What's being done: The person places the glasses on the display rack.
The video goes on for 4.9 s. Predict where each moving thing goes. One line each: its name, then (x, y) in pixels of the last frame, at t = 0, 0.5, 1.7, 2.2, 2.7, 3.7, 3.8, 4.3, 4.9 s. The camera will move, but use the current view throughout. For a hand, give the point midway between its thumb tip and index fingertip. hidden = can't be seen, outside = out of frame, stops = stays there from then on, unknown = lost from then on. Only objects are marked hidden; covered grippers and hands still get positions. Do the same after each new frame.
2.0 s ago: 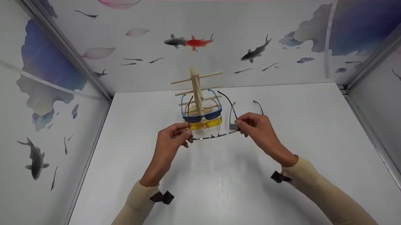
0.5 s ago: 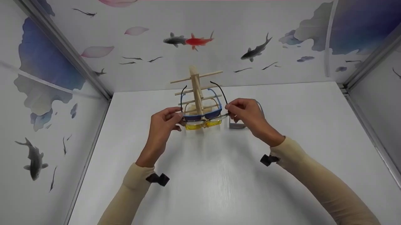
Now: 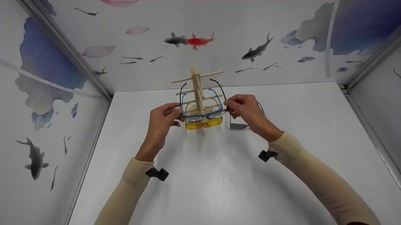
black-framed clear glasses: (204, 116) (204, 112) (201, 104) stops
left hand: (185, 107) (184, 103) (182, 97) (183, 98) (183, 98) (184, 116) (184, 118) (196, 127) (208, 131)
right hand: (227, 105) (226, 99) (222, 94) (222, 94) (224, 95) (242, 105) (244, 107) (252, 114) (259, 120)

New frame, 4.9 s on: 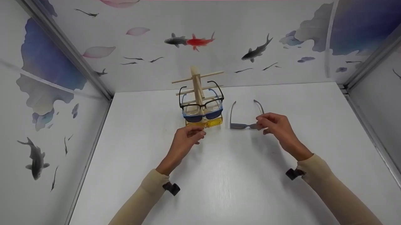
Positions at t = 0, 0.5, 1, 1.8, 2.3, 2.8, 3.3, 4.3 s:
gray-purple sunglasses: (247, 126) (247, 126) (247, 126) (247, 126) (247, 126) (247, 126) (247, 126) (251, 133)
left hand: (208, 131) (219, 135) (225, 135) (233, 134) (232, 130) (233, 127) (233, 125) (235, 128)
right hand: (259, 120) (264, 124) (268, 127) (270, 128) (270, 127) (268, 123) (267, 122) (271, 128)

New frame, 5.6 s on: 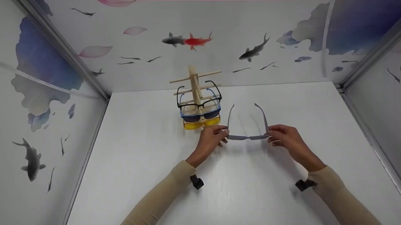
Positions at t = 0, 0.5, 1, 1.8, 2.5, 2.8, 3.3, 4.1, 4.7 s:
gray-purple sunglasses: (248, 137) (249, 137) (250, 135) (251, 132) (252, 129) (252, 128) (252, 124) (248, 117) (244, 111)
left hand: (231, 131) (231, 129) (232, 128) (231, 123) (232, 121) (232, 119) (230, 115) (225, 108) (220, 103)
right hand: (269, 131) (271, 130) (272, 128) (274, 125) (276, 122) (276, 121) (277, 117) (274, 109) (271, 103)

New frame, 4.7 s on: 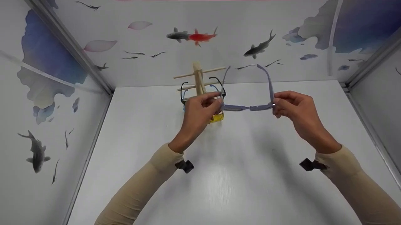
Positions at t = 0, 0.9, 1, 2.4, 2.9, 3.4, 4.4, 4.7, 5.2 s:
gray-purple sunglasses: (248, 108) (239, 100) (237, 100) (206, 92) (201, 89) stops
left hand: (224, 99) (214, 91) (212, 90) (183, 86) (178, 84) (178, 82) (180, 83) stops
right hand: (275, 101) (267, 92) (265, 91) (233, 81) (228, 79) stops

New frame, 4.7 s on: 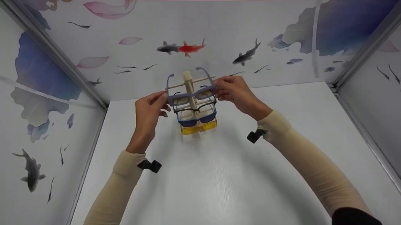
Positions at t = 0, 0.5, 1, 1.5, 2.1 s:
right hand: (215, 85) (216, 86) (217, 87) (217, 87) (227, 90)

